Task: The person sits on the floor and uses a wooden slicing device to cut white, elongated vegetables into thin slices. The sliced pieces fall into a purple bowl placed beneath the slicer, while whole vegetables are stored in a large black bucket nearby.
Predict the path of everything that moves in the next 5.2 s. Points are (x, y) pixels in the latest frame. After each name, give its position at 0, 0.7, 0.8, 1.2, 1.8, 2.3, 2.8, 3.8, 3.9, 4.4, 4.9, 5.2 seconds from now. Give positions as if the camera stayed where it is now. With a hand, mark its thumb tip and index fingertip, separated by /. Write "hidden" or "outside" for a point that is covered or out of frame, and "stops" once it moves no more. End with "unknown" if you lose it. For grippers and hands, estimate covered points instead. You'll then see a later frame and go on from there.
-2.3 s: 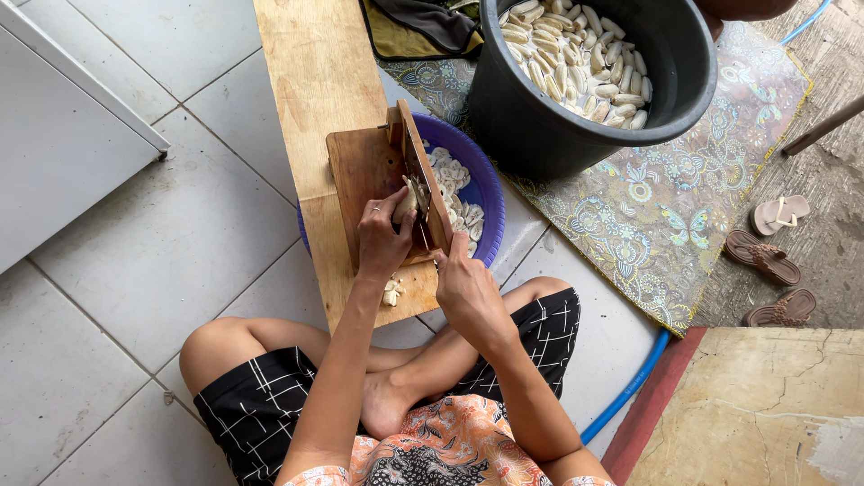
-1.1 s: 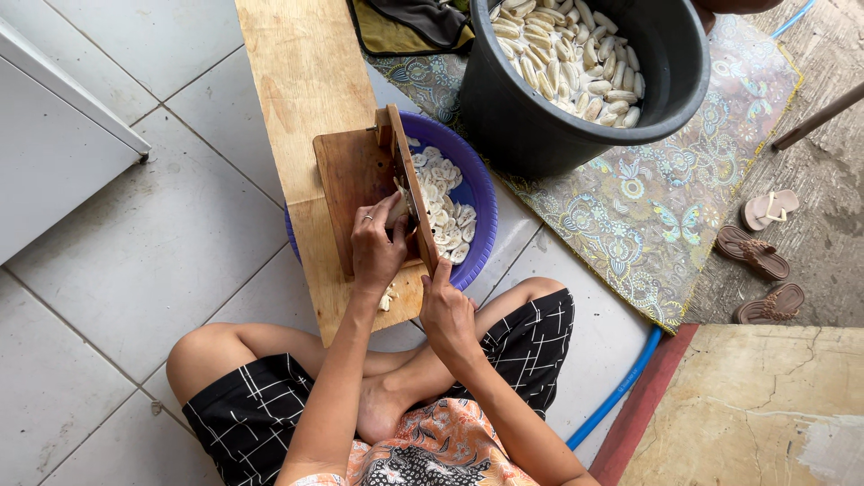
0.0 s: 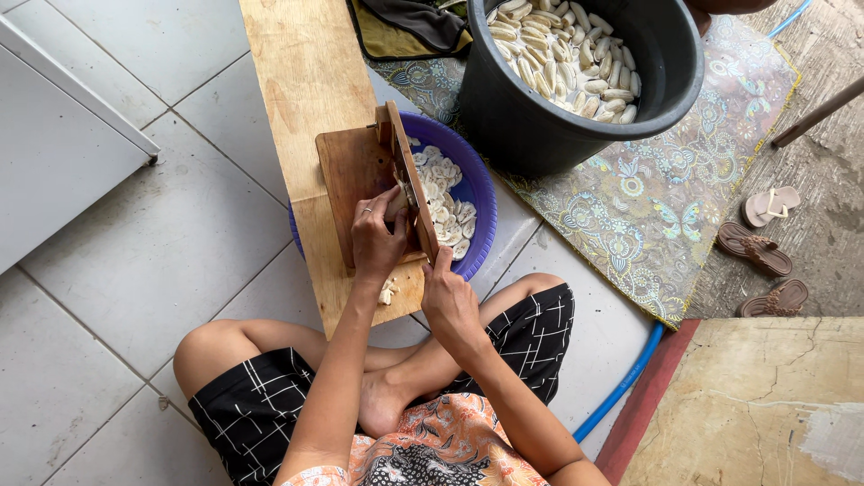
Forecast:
left hand: (406, 212)/(400, 189) (404, 215)/(398, 196) (401, 215)/(398, 196) (399, 217)/(399, 196) (402, 221)/(401, 200) (399, 207)/(393, 185) (383, 172)/(382, 165) (374, 158)/(374, 157) (361, 187)/(361, 184) (380, 295)/(381, 290) (389, 264)/(384, 264) (397, 223)/(389, 193)

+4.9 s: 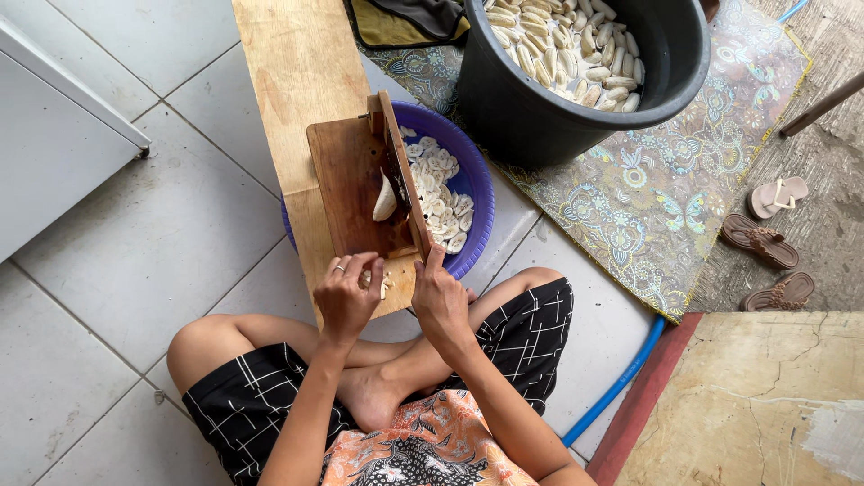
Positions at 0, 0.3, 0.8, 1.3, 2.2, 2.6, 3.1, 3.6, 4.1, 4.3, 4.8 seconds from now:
left hand: (381, 259)/(376, 260) (389, 217)/(381, 187) (393, 209)/(389, 179) (391, 209)/(391, 179) (394, 211)/(392, 179) (395, 211)/(390, 189) stops
right hand: (418, 266)/(431, 253) (417, 264)/(430, 251) (416, 262)/(428, 252) (424, 236)/(434, 233) (417, 264)/(428, 248) (416, 265)/(429, 246) (425, 241)/(433, 236) (421, 261)/(428, 252) (417, 265)/(429, 249) (421, 247)/(427, 243) (422, 257)/(428, 250)

